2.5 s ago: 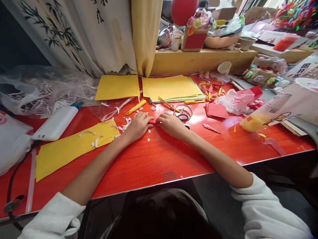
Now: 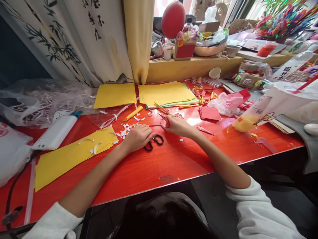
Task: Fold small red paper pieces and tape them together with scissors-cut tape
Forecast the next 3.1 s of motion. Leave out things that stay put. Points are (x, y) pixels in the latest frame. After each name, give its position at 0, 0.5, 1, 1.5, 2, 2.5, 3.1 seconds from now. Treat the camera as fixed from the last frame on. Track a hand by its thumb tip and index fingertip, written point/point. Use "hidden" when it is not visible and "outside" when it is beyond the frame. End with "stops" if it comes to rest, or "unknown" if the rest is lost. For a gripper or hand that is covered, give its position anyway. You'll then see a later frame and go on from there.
black-handled scissors: (153, 139) (139, 136) (138, 124) (121, 121) (129, 137) stops
red pen-shaped craft tool: (164, 118) (165, 113) (170, 113) (184, 99) (172, 111) (168, 115) (171, 113)
thin tape roll: (166, 123) (173, 115) (181, 106) (198, 96) (155, 119) (153, 125) (154, 124)
left hand: (154, 135)/(151, 136) (144, 129)/(141, 129) (139, 125)/(141, 124) (128, 117)/(126, 121) (137, 111)/(137, 108) (146, 118)/(146, 119) (148, 124)/(148, 124)
right hand: (166, 128)/(169, 125) (166, 123)/(166, 120) (171, 112)/(174, 113) (185, 101)/(188, 103) (161, 118)/(172, 119) (160, 121)/(163, 123) (161, 119)/(172, 121)

